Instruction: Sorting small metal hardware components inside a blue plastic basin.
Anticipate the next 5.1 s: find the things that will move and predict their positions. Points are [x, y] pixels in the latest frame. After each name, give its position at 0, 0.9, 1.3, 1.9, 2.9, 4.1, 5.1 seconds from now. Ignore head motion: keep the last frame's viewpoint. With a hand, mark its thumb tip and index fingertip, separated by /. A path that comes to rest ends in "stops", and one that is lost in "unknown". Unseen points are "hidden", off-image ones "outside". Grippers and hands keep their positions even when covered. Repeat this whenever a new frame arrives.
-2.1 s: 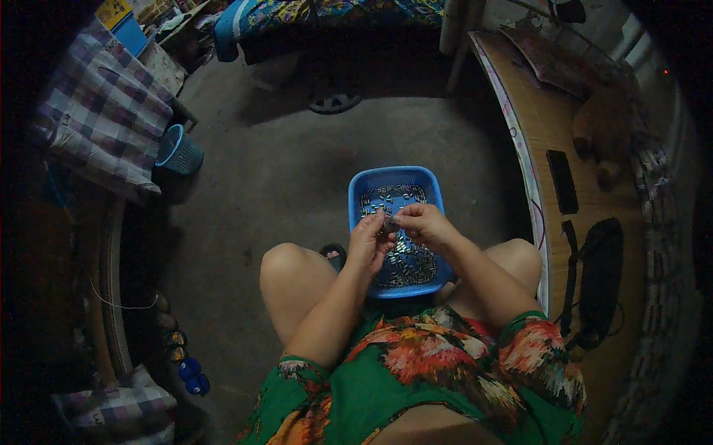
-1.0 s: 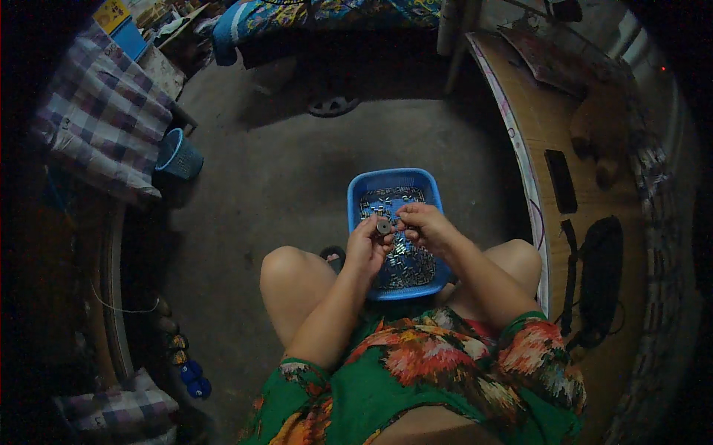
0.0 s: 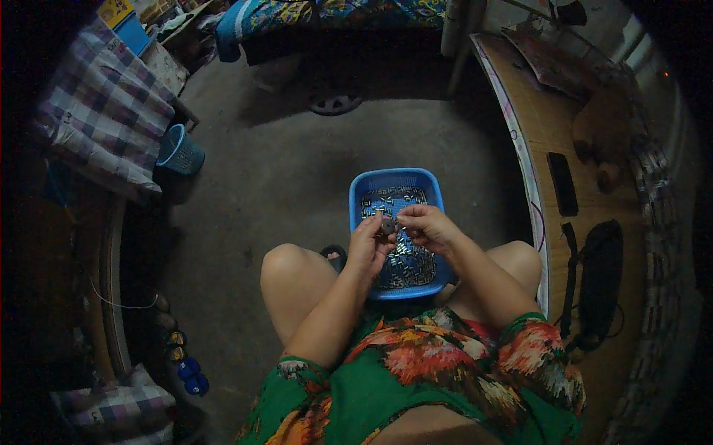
right hand: [402, 218]/[399, 217] [395, 225]/[396, 224] [393, 228]/[395, 227] [392, 230]/[395, 228] [404, 216]/[400, 217] [396, 225]/[397, 223] [403, 215]/[399, 218]

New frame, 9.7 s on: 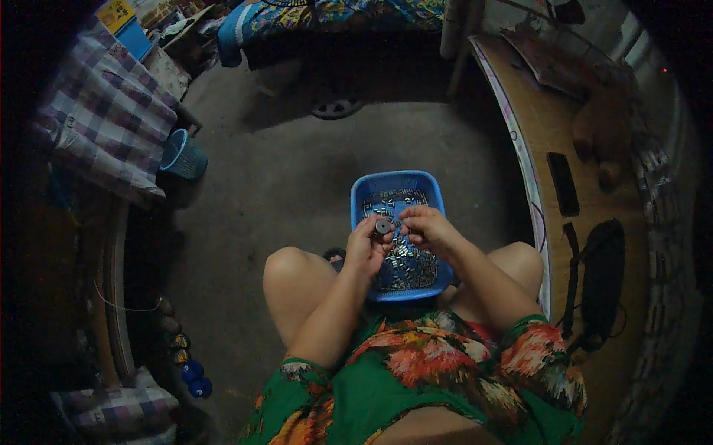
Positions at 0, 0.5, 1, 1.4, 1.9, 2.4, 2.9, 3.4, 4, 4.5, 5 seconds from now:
right hand: [406, 222]/[399, 217] [403, 222]/[396, 220] [398, 224]/[397, 224] [397, 226]/[397, 223] [394, 232]/[393, 228] [391, 233]/[391, 229] [392, 231]/[393, 231] [402, 223]/[400, 224] [399, 225]/[400, 225] [397, 226]/[396, 224] [398, 230]/[398, 232]

